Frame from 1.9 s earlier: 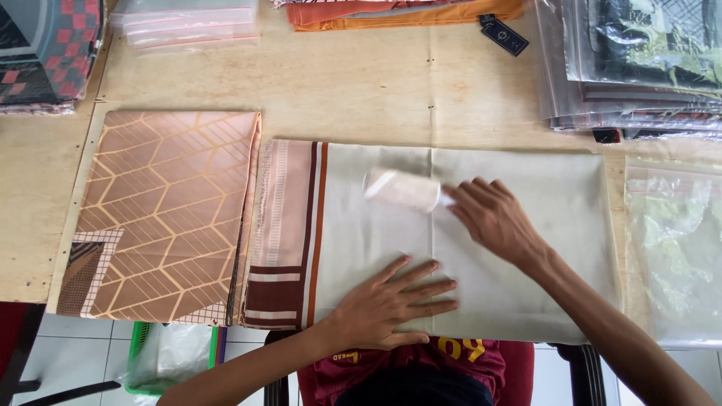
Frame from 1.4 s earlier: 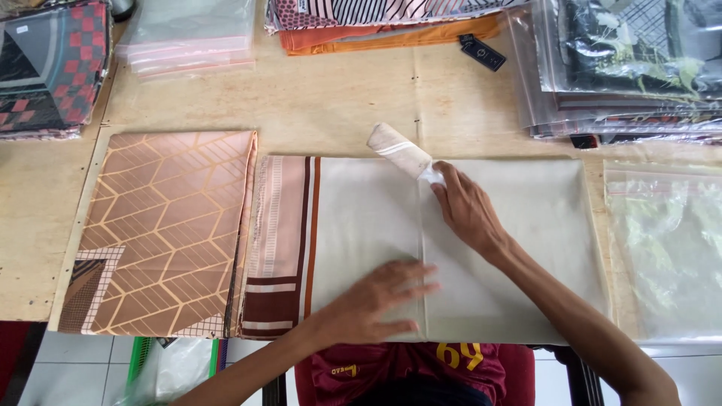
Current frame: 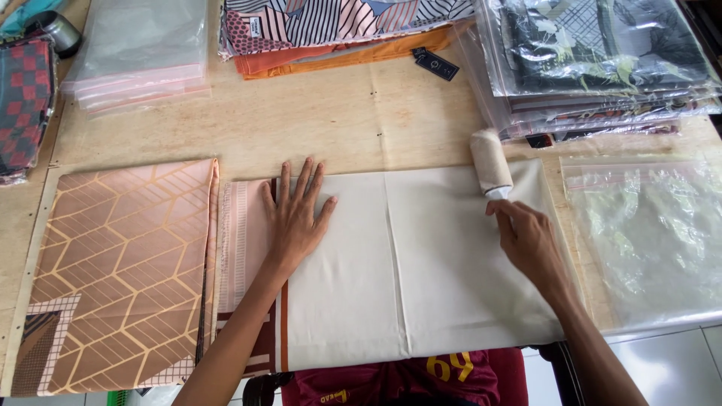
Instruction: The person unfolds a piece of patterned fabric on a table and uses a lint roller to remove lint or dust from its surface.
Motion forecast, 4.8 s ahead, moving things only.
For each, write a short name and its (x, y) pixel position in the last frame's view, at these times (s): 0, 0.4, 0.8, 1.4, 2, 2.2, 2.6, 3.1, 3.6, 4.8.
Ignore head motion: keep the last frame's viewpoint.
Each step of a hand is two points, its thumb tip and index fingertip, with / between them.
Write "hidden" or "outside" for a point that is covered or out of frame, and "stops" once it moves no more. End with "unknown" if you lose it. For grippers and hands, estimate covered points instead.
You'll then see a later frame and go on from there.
lint roller with white handle: (493, 171) (459, 191) (502, 181) (498, 152) (494, 150) (491, 150) (485, 143) (508, 150) (368, 256) (349, 197)
left hand: (334, 202)/(323, 167) (334, 201)/(322, 168) (334, 200)/(320, 165) (285, 186)/(287, 185) (282, 180)/(282, 184) (281, 180)/(281, 186) (276, 177)/(271, 188) (273, 177)/(263, 184) (299, 269)/(275, 231) (220, 190)/(222, 179)
right hand: (502, 216)/(486, 216) (475, 238)/(458, 234) (529, 228)/(513, 224) (522, 170)/(524, 146) (517, 172)/(523, 156) (521, 171)/(519, 152) (528, 152)/(517, 140) (526, 180)/(535, 177) (408, 257)/(401, 247) (383, 205)/(384, 196)

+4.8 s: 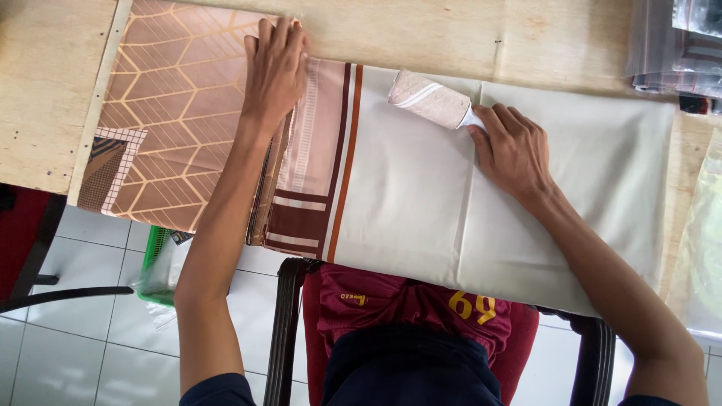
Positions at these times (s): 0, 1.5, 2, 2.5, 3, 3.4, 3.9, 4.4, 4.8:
lint roller with white handle: (438, 104) (343, 119) (315, 185) (361, 186) (423, 75) (407, 212) (428, 144) (435, 222) (463, 76)
left hand: (295, 56)/(302, 42) (370, 245)/(377, 204) (360, 272)/(369, 235) (330, 247)/(312, 204) (325, 243)/(305, 200) (324, 244)/(306, 200) (332, 242)/(314, 201) (458, 327)/(485, 289) (447, 316)/(486, 273)
right hand: (474, 123)/(477, 113) (387, 121)/(382, 111) (356, 180)/(351, 168) (410, 206)/(397, 189) (461, 107)/(461, 94) (454, 214)/(442, 194) (471, 168)/(469, 150) (479, 236)/(476, 216) (500, 103)/(504, 88)

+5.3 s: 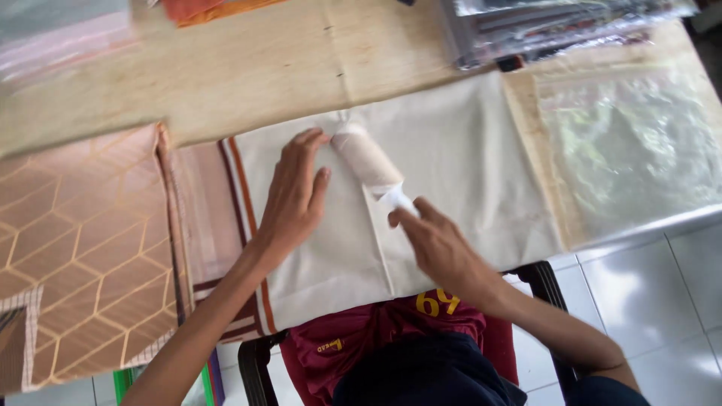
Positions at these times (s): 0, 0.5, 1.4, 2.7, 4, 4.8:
lint roller with white handle: (373, 167) (386, 211) (522, 206) (527, 205) (502, 136) (474, 93)
left hand: (325, 173)/(333, 142) (350, 167)/(357, 135) (366, 183)/(360, 136) (364, 184)/(357, 139) (351, 174)/(353, 137) (363, 185)/(331, 124)
right hand: (405, 227)/(389, 226) (414, 275)/(401, 272) (508, 275)/(495, 271) (518, 272)/(502, 261) (495, 185)/(503, 172) (482, 136)/(486, 121)

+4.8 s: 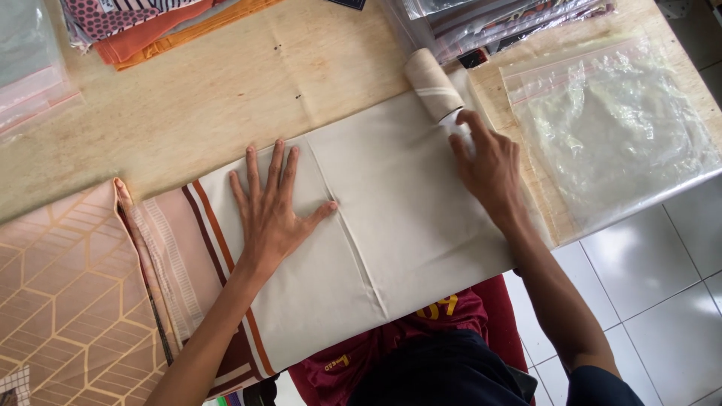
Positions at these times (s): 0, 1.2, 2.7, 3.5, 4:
lint roller with white handle: (439, 95) (454, 100) (394, 131) (388, 161) (485, 111)
right hand: (453, 138)/(455, 123) (471, 143)/(476, 132) (413, 180)/(413, 166) (408, 208)/(408, 195) (488, 157)/(494, 147)

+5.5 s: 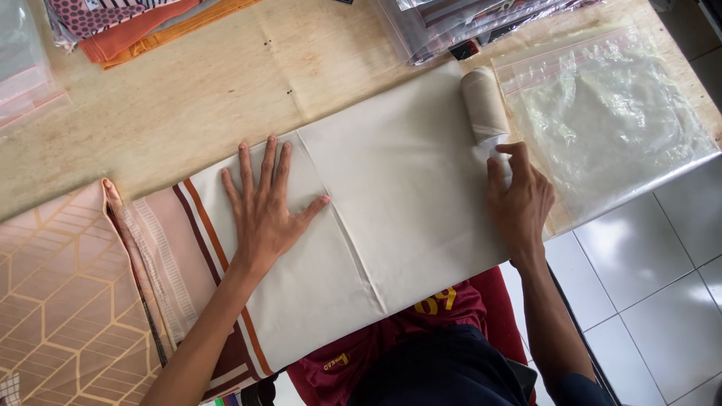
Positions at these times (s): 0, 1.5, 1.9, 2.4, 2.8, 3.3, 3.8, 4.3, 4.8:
lint roller with white handle: (487, 115) (469, 170) (386, 238) (415, 225) (443, 206) (386, 252) (486, 193) (530, 189) (436, 222)
left hand: (330, 202)/(289, 146) (315, 188)/(286, 142) (315, 188)/(286, 142) (316, 191)/(288, 145) (315, 192)/(287, 145) (343, 220)/(339, 168) stops
right hand: (493, 162)/(496, 153) (479, 222)/(487, 213) (417, 281)/(417, 270) (437, 281)/(436, 265) (463, 252)/(465, 240) (420, 298)/(418, 282) (491, 250)/(496, 238) (526, 243)/(534, 228) (454, 275)/(458, 260)

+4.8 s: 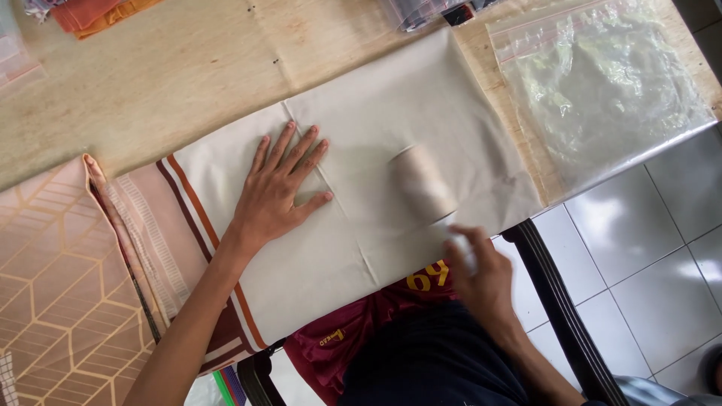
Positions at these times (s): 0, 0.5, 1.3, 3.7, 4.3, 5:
lint roller with white handle: (429, 194) (522, 141) (360, 42) hidden hidden (513, 154)
cream fabric with pink and brown striped border: (327, 198) (327, 198) (340, 194) hidden (314, 199) (321, 221)
left hand: (333, 195)/(328, 143) (314, 179)/(297, 126) (178, 165)/(152, 166) unknown
right hand: (447, 246)/(451, 232) (493, 195)/(513, 191) (401, 59)/(396, 36) unknown

